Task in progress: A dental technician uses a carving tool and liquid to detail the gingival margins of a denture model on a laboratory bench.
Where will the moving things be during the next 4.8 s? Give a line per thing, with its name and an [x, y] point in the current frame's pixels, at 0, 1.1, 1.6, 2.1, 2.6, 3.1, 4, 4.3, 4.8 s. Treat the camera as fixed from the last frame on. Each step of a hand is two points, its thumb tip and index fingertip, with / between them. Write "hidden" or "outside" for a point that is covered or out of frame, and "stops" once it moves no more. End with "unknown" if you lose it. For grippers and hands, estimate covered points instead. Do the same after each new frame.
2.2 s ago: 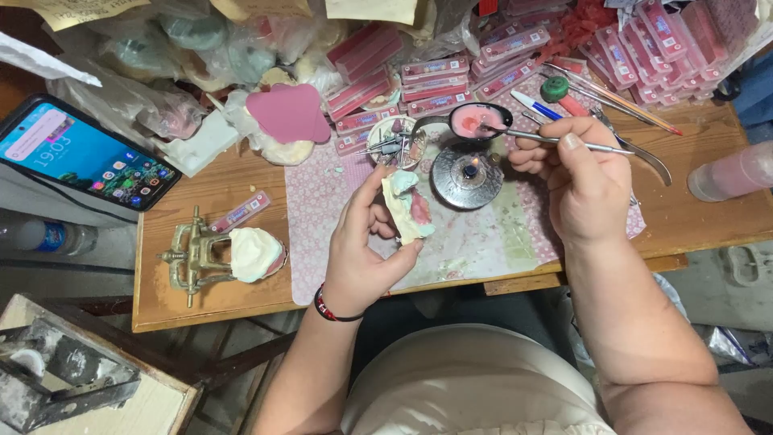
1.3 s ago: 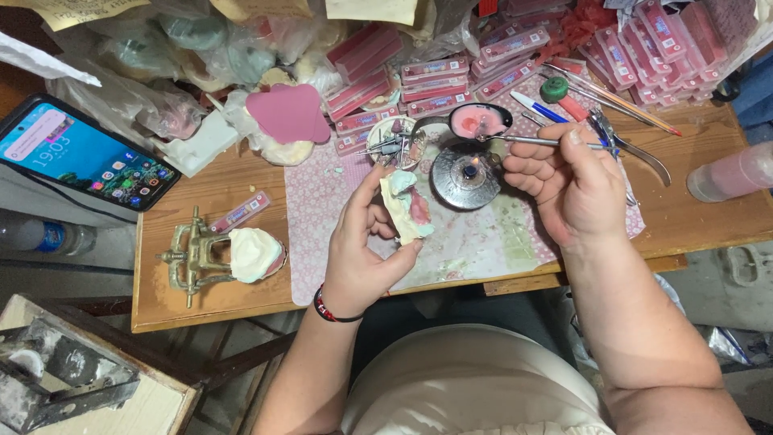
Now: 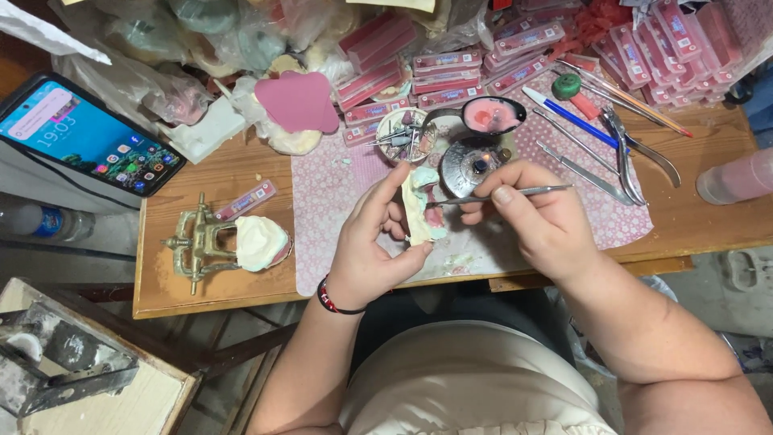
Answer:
metal wax carving tool: [499, 195] [504, 212] [497, 230] [564, 193] [579, 136] [566, 142] [549, 153] [544, 158] [546, 159]
right hand: [494, 192]/[477, 194] [498, 209]/[480, 208] [496, 224]/[478, 224] [550, 186]/[517, 187] [583, 128]/[569, 125] [574, 137]/[558, 135] [574, 146]/[545, 147] [567, 151]/[542, 150] [568, 151]/[542, 152]

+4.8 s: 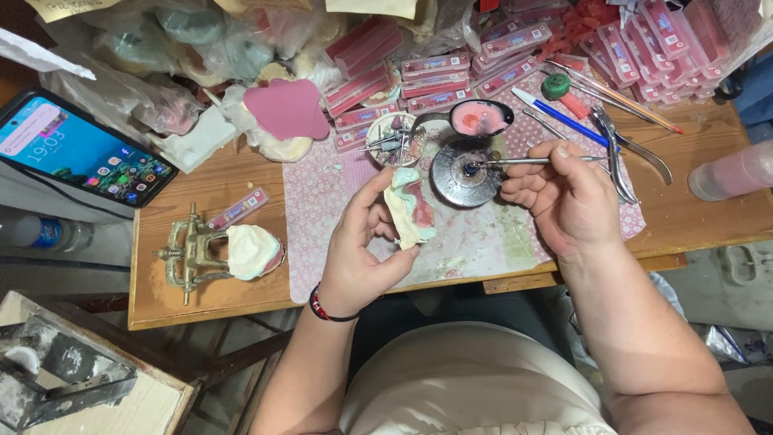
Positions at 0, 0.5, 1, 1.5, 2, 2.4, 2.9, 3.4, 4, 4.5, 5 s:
metal wax carving tool: [537, 161] [505, 195] [492, 230] [486, 247] [485, 241] [569, 130] [564, 129] [561, 132] [558, 131] [559, 129] [541, 147]
left hand: [411, 247]/[385, 178] [419, 257]/[400, 181] [421, 260]/[400, 180] [422, 261]/[398, 179] [420, 257]/[397, 176] [417, 255]/[393, 175] [417, 255]/[391, 177] [416, 255]/[390, 176] [419, 256]/[392, 176] [418, 256]/[393, 177] [419, 258]/[396, 181]
right hand: [560, 153]/[534, 154] [518, 186]/[495, 190] [486, 230]/[473, 231] [475, 246]/[461, 243] [480, 245]/[465, 240] [584, 121]/[561, 120] [572, 126]/[553, 119] [569, 130]/[552, 122] [566, 129]/[547, 121] [579, 121]/[553, 120] [559, 138]/[534, 142]

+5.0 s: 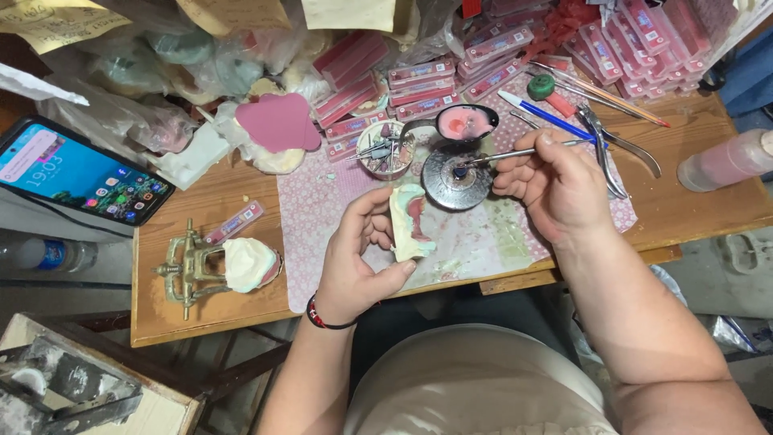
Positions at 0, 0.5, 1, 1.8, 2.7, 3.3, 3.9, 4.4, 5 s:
plaster denture model with pink wax: [411, 221] [402, 227] [400, 237] [398, 238] [391, 236] [377, 223] [378, 221] [380, 215] [383, 215]
metal wax carving tool: [528, 150] [525, 153] [502, 207] [473, 274] [474, 263] [551, 156] [532, 176] stops
left hand: [413, 265]/[386, 191] [402, 262]/[383, 193] [397, 276]/[394, 201] [385, 275]/[393, 200] [379, 274]/[394, 201] [351, 238]/[371, 187] [387, 262]/[368, 180] [394, 246]/[372, 183] [392, 243]/[371, 183]
right hand: [545, 140]/[521, 146] [546, 143]/[522, 148] [510, 199]/[485, 205] [459, 278]/[450, 279] [470, 276]/[453, 262] [553, 152]/[544, 146] [526, 169]/[510, 171] [523, 168]/[508, 172] [520, 169]/[504, 173]

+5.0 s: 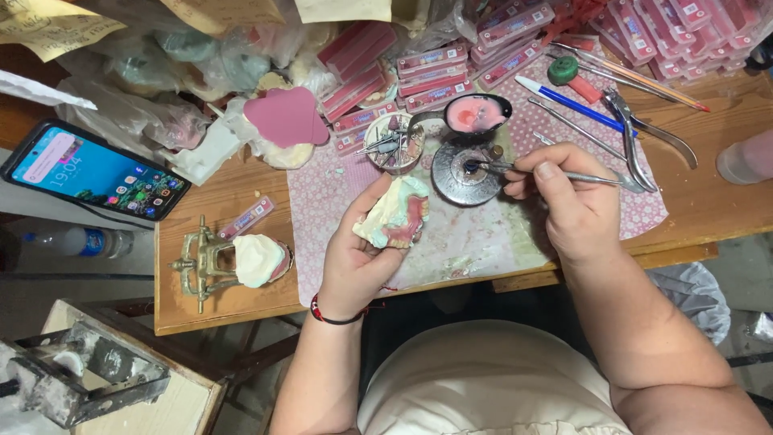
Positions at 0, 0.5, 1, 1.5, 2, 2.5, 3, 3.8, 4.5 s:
metal wax carving tool: [550, 173] [551, 175] [548, 182] [481, 255] [481, 252] [490, 251] [564, 128] [552, 131] [550, 137]
right hand: [538, 165]/[520, 169] [537, 166]/[521, 169] [536, 179]/[523, 177] [469, 263]/[452, 252] [470, 257]/[453, 251] [477, 260]/[460, 249] [558, 126]/[549, 116] [549, 131]/[539, 123] [542, 140]/[535, 133]

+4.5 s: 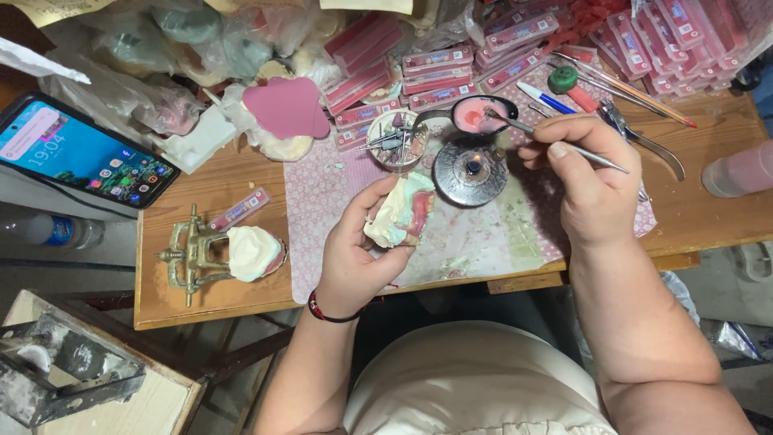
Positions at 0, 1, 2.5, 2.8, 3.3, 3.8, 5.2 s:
metal wax carving tool: [558, 141] [564, 141] [550, 160] [540, 192] [503, 230] [508, 237] [568, 157]
right hand: [551, 144]/[543, 137] [573, 138]/[555, 128] [569, 155]/[545, 154] [545, 188]/[520, 188] [495, 229]/[478, 234] [501, 234]/[484, 240] [569, 158]/[558, 149]

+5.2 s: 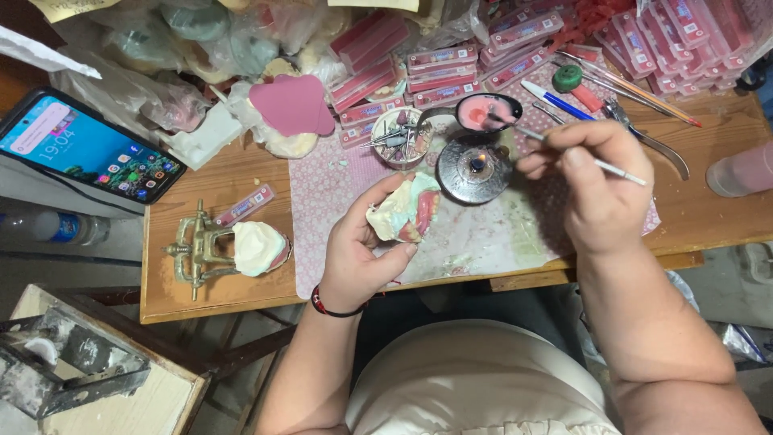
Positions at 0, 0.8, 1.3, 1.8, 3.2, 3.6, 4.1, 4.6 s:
plaster denture model with pink wax: [403, 209] [393, 195] [395, 197] [400, 202] [388, 190] stops
metal wax carving tool: [568, 149] [535, 166] [540, 175] [538, 174] [551, 177] stops
plastic torch bottle with pink liquid: [742, 172] [742, 172] [742, 172] [742, 172] [493, 239] [436, 254] [427, 256] [424, 258]
left hand: [416, 244]/[397, 181] [398, 228]/[374, 169] [407, 235]/[384, 184] [416, 241]/[394, 196] [399, 224]/[372, 181] [401, 227]/[368, 187] stops
right hand: [568, 149]/[558, 141] [539, 194]/[539, 177] [556, 184]/[545, 170] [524, 183]/[539, 167] [467, 271]/[516, 211] [419, 286]/[446, 229] [422, 282]/[437, 233] [426, 281]/[433, 233]

